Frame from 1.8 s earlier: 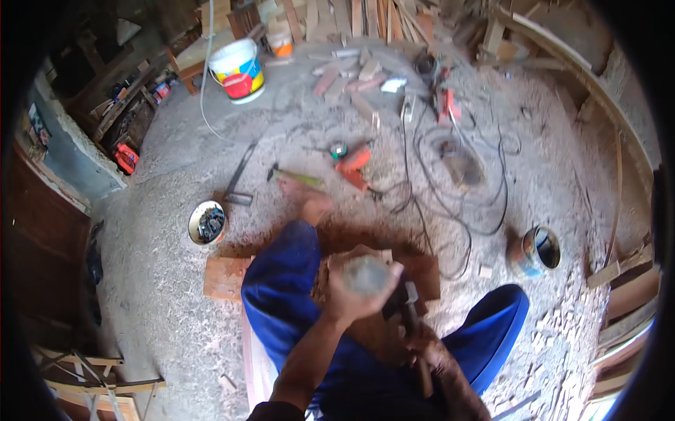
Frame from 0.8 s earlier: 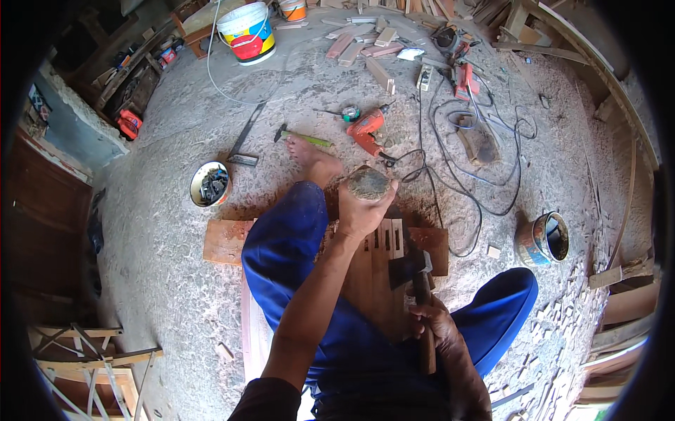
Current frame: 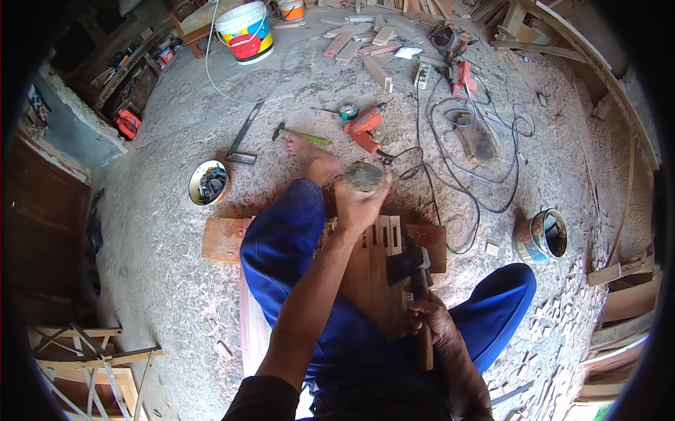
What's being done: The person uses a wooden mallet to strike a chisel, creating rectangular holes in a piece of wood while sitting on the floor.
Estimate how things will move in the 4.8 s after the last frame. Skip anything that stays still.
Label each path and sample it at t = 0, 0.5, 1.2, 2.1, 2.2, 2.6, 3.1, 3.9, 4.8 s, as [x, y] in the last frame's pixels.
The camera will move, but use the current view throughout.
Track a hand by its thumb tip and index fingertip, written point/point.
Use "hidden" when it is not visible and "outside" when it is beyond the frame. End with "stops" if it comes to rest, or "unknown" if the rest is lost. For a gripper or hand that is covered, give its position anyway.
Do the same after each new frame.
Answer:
chisel with round wooden handle: [363, 179] [367, 187] [361, 185] [363, 195] [361, 184] [369, 174] [363, 167] [362, 213] [360, 160]
hatchet with wooden handle: [419, 284] [444, 246] [412, 173] [397, 198] [397, 187] [395, 154] [470, 49] [393, 209] [411, 130]
left hand: [391, 178]/[384, 184] [389, 181]/[382, 191] [389, 192]/[382, 178] [393, 188]/[389, 172] [385, 177]/[380, 165] [391, 182]/[387, 172] [385, 172]/[380, 165] [378, 194]/[378, 186] [384, 173]/[380, 168]
right hand: [412, 304]/[409, 290] [420, 275]/[432, 244] [428, 230]/[435, 166] [432, 236]/[421, 189] [437, 230]/[424, 179] [437, 205]/[421, 157] [452, 143]/[447, 79] [431, 243]/[417, 205] [452, 191]/[445, 138]

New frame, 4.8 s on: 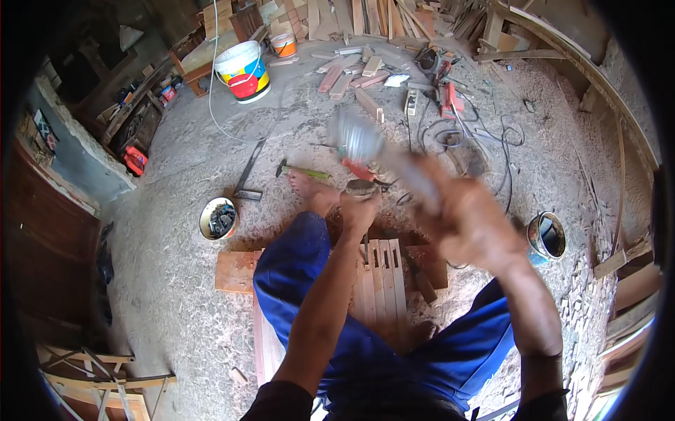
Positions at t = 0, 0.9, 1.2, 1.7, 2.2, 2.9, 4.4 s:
chisel with round wooden handle: [361, 191] [364, 219] [353, 185] [355, 189] [358, 191] [316, 202] hidden
hatchet with wooden handle: [395, 163] [393, 216] [431, 262] [435, 270] [433, 265] [411, 308] [377, 250]
left hand: [383, 201]/[379, 197] [387, 212]/[379, 210] [374, 188]/[366, 193] [371, 189]/[368, 196] [374, 186]/[370, 190] [343, 189]/[332, 188] [388, 246]/[381, 231]
right hand: [434, 210]/[424, 167] [422, 243]/[412, 208] [422, 281]/[428, 259] [425, 280]/[428, 268] [419, 283]/[426, 269] [423, 302]/[414, 300] [420, 281]/[406, 241]

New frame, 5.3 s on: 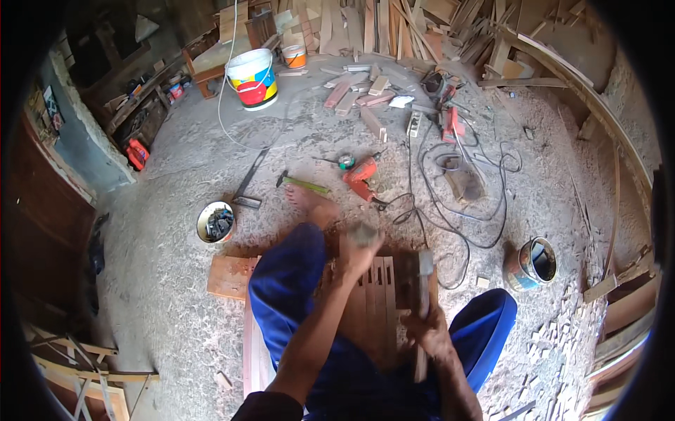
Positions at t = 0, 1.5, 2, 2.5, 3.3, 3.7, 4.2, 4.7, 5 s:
chisel with round wooden handle: [362, 236] [360, 227] [365, 225] [360, 228] [360, 237] [361, 241] [362, 216] [359, 217] [357, 235]
hatchet with wooden handle: [423, 292] [406, 322] [406, 321] [421, 273] [390, 235] [388, 239] [486, 119] [466, 126] [384, 237]
left hand: [390, 246]/[379, 247] [383, 224]/[374, 232] [383, 223]/[377, 226] [382, 226]/[378, 225] [370, 219]/[368, 209] [387, 231]/[383, 224] [383, 223]/[378, 212] [378, 219]/[374, 213] [375, 229]/[368, 217]
right hand: [409, 321]/[414, 296] [396, 333]/[398, 324] [395, 333]/[397, 323] [411, 304]/[424, 266] [418, 274]/[411, 218] [414, 273]/[409, 231] [442, 176]/[453, 118] [446, 188]/[454, 125] [413, 260]/[404, 222]

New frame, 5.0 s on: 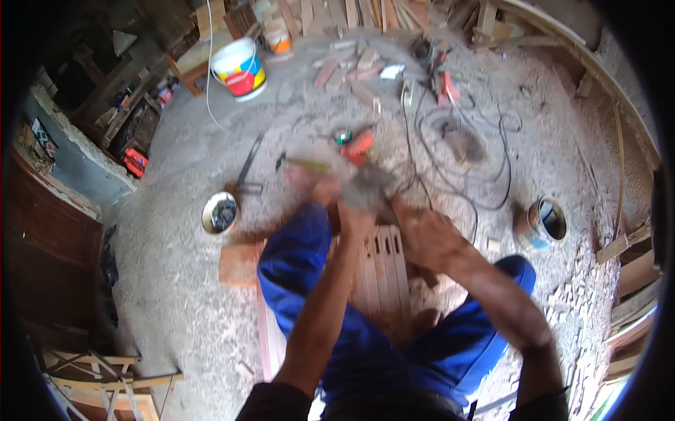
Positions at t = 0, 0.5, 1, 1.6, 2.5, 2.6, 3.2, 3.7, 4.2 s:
chisel with round wooden handle: [359, 205] [361, 181] [360, 179] [359, 191] [366, 190] [364, 206] [363, 206] [368, 173] [332, 203]
hatchet with wooden handle: [384, 202] [512, 17] [394, 138] [390, 185] [437, 69] [384, 196] [386, 191] [461, 233] [436, 237]
left hand: [377, 197]/[368, 185] [377, 183]/[374, 182] [379, 186]/[373, 178] [376, 185]/[372, 181] [380, 189]/[374, 183] [382, 200]/[373, 190] [378, 180]/[378, 180] [385, 166]/[378, 167] [357, 183]/[348, 189]
right hand: [417, 224]/[403, 185] [441, 47]/[441, 3] [427, 190]/[414, 129] [427, 228]/[412, 176] [411, 146]/[411, 110] [415, 210]/[406, 184] [419, 210]/[410, 188] [452, 258]/[459, 236] [425, 264]/[429, 245]

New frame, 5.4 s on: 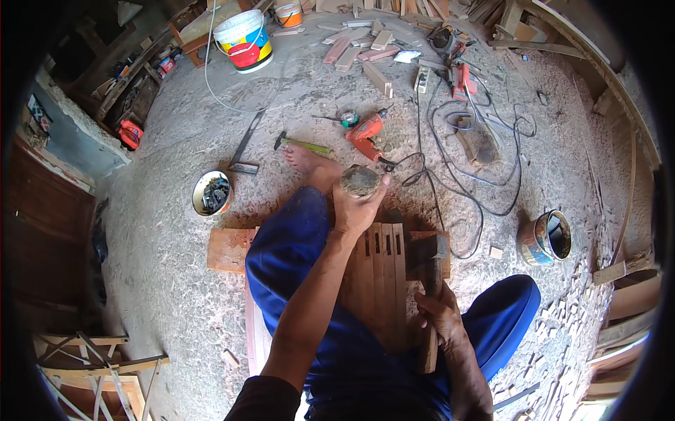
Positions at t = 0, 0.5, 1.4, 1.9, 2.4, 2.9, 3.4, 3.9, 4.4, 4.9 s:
chisel with round wooden handle: [361, 183] [371, 177] [359, 192] [361, 192] [362, 210] [361, 189] [370, 187] [369, 189] stops
hatchet with wooden handle: [432, 279] [435, 277] [428, 246] [429, 213] [391, 202] [454, 118] [422, 172] [389, 237] [384, 219] hidden
left hand: [387, 178]/[377, 190] [391, 176]/[383, 180] [389, 188]/[377, 191] [395, 196]/[382, 184] [394, 200]/[387, 184] [390, 191]/[380, 181] [387, 190]/[378, 178] [391, 213]/[382, 195] [377, 211]/[378, 194] [386, 190]/[379, 186]
right hand: [419, 297]/[421, 279] [421, 297]/[423, 279] [431, 285]/[440, 239] [442, 265]/[450, 202] [429, 255]/[421, 194] [458, 218]/[468, 128] [441, 246]/[448, 164] [421, 278]/[412, 227] [429, 253]/[422, 206] unknown

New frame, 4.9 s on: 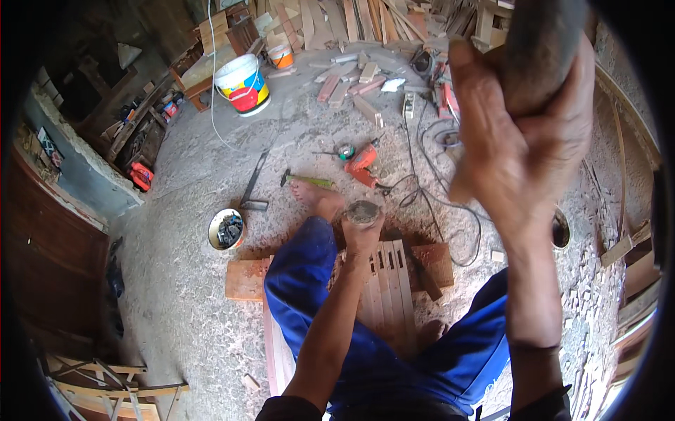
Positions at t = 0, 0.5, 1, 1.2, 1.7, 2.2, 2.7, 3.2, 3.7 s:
chisel with round wooden handle: [363, 215] [356, 203] [369, 269] [354, 198] [352, 194] [356, 199] [352, 191] [356, 208] [352, 185]
hatchet with wooden handle: [538, 53] [373, 172] [385, 250] [375, 155] [438, 251] [444, 259] [444, 257] [439, 261] [435, 264]
left hand: [379, 210]/[373, 207] [377, 210]/[373, 213] [383, 238]/[375, 225] [376, 207]/[372, 200] [367, 190]/[364, 192] [366, 182]/[364, 193] [381, 189]/[372, 190] [381, 205]/[371, 207] [377, 187]/[364, 174]
right hand: [440, 119]/[484, 26] [416, 226]/[408, 153] [417, 273]/[401, 232] [409, 222]/[395, 177] [428, 282]/[432, 255] [433, 290]/[438, 270] [433, 285]/[438, 266] [428, 288]/[433, 270] [425, 290]/[430, 274]

